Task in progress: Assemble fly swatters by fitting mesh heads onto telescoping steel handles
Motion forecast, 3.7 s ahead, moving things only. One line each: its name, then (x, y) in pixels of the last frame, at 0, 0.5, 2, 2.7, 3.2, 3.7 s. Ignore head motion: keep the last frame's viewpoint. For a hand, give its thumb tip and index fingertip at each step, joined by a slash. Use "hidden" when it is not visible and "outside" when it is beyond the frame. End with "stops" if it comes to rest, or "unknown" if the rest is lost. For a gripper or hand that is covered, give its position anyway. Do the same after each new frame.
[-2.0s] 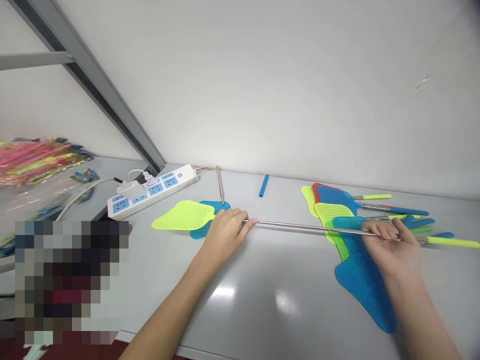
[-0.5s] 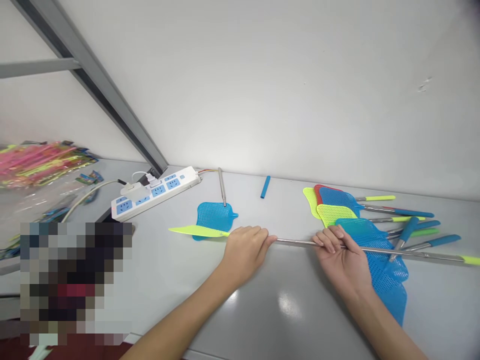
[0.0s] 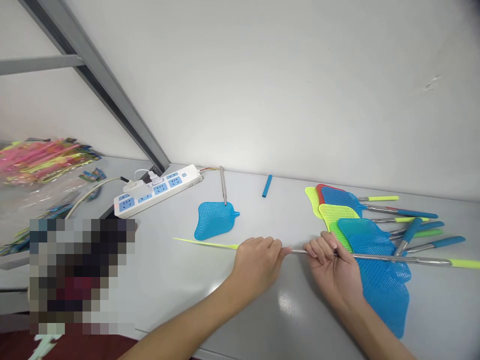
neon yellow fly swatter with telescoping steel handle: (309, 252) (315, 250) (337, 240) (336, 245) stops
left hand: (287, 248)/(273, 259) (291, 253)/(281, 257) (242, 206)/(266, 215) (273, 233)/(281, 236) (276, 235)/(286, 239) (274, 233)/(282, 236)
right hand: (332, 234)/(338, 250) (337, 229)/(342, 244) (394, 228)/(411, 232) (381, 226)/(388, 235) (367, 226)/(375, 235) (360, 228)/(366, 237)

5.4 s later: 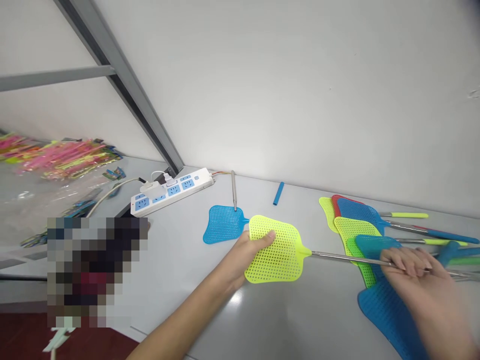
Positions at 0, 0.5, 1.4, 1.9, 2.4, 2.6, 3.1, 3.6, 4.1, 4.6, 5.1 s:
neon yellow fly swatter with telescoping steel handle: (349, 258) (347, 263) (352, 271) (353, 267) (352, 262) (351, 260) (353, 263) (352, 264) (353, 265) (353, 270) (359, 265)
left hand: (276, 231)/(281, 233) (278, 238)/(282, 242) (286, 248)/(288, 250) (284, 245)/(288, 246) (281, 239)/(287, 242) (278, 235)/(281, 236) (280, 238)/(285, 240) (279, 240)/(283, 241) (280, 243)/(283, 246) (283, 247)/(286, 250) (288, 248)/(297, 253)

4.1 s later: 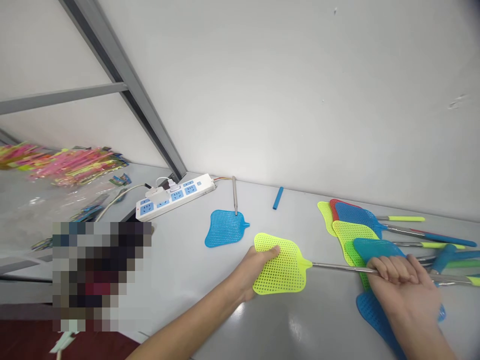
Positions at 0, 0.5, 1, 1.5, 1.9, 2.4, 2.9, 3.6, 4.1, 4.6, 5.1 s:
left hand: (279, 246)/(283, 249) (282, 249)/(285, 253) (287, 250)/(296, 256) (284, 248)/(291, 251) (284, 248)/(290, 250) (283, 249)/(288, 253) (284, 250)/(288, 254) (288, 252)/(290, 256) stops
right hand: (404, 263)/(415, 281) (383, 260)/(396, 280) (388, 254)/(405, 272) (382, 249)/(399, 260) (375, 253)/(394, 267) (378, 256)/(395, 274) (376, 259)/(389, 278) (372, 257)/(384, 278) (372, 258)/(383, 279) (372, 254)/(387, 272) (373, 248)/(388, 261)

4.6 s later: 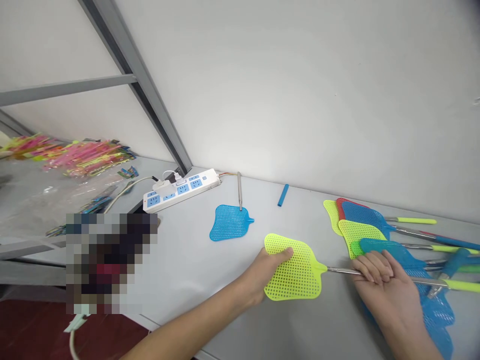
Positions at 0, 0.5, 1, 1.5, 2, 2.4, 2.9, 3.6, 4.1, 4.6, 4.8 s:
right hand: (378, 254)/(393, 272) (380, 249)/(395, 262) (378, 248)/(393, 261) (402, 253)/(420, 266) (413, 265)/(432, 274) (413, 265)/(431, 281) (414, 268)/(428, 286) (403, 266)/(417, 286) (396, 265)/(407, 288) (391, 263)/(403, 285) (391, 264)/(402, 287)

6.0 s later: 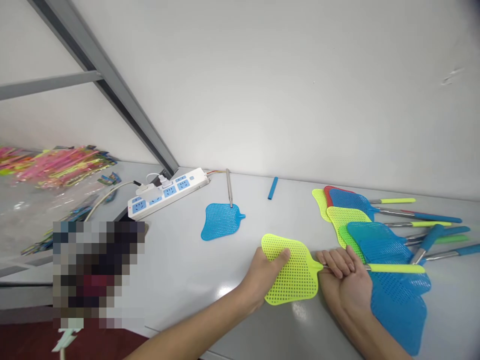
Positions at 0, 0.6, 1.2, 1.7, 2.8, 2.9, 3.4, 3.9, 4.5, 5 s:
neon yellow fly swatter with telescoping steel handle: (337, 267) (324, 251) (302, 238) (280, 234) (292, 232) (292, 232) (309, 246) (310, 249) stops
left hand: (290, 247)/(293, 252) (289, 232)/(288, 235) (268, 215)/(263, 222) (242, 209)/(231, 198) (247, 207)/(244, 201) (248, 207)/(247, 204) (267, 220)/(263, 223) (268, 221)/(265, 223) stops
right hand: (343, 247)/(352, 272) (350, 232)/(348, 254) (341, 230)/(337, 240) (321, 239)/(303, 232) (338, 229)/(324, 223) (345, 228)/(340, 227) (362, 240)/(369, 264) (364, 240)/(370, 266) (364, 240)/(373, 264) (364, 238)/(373, 261)

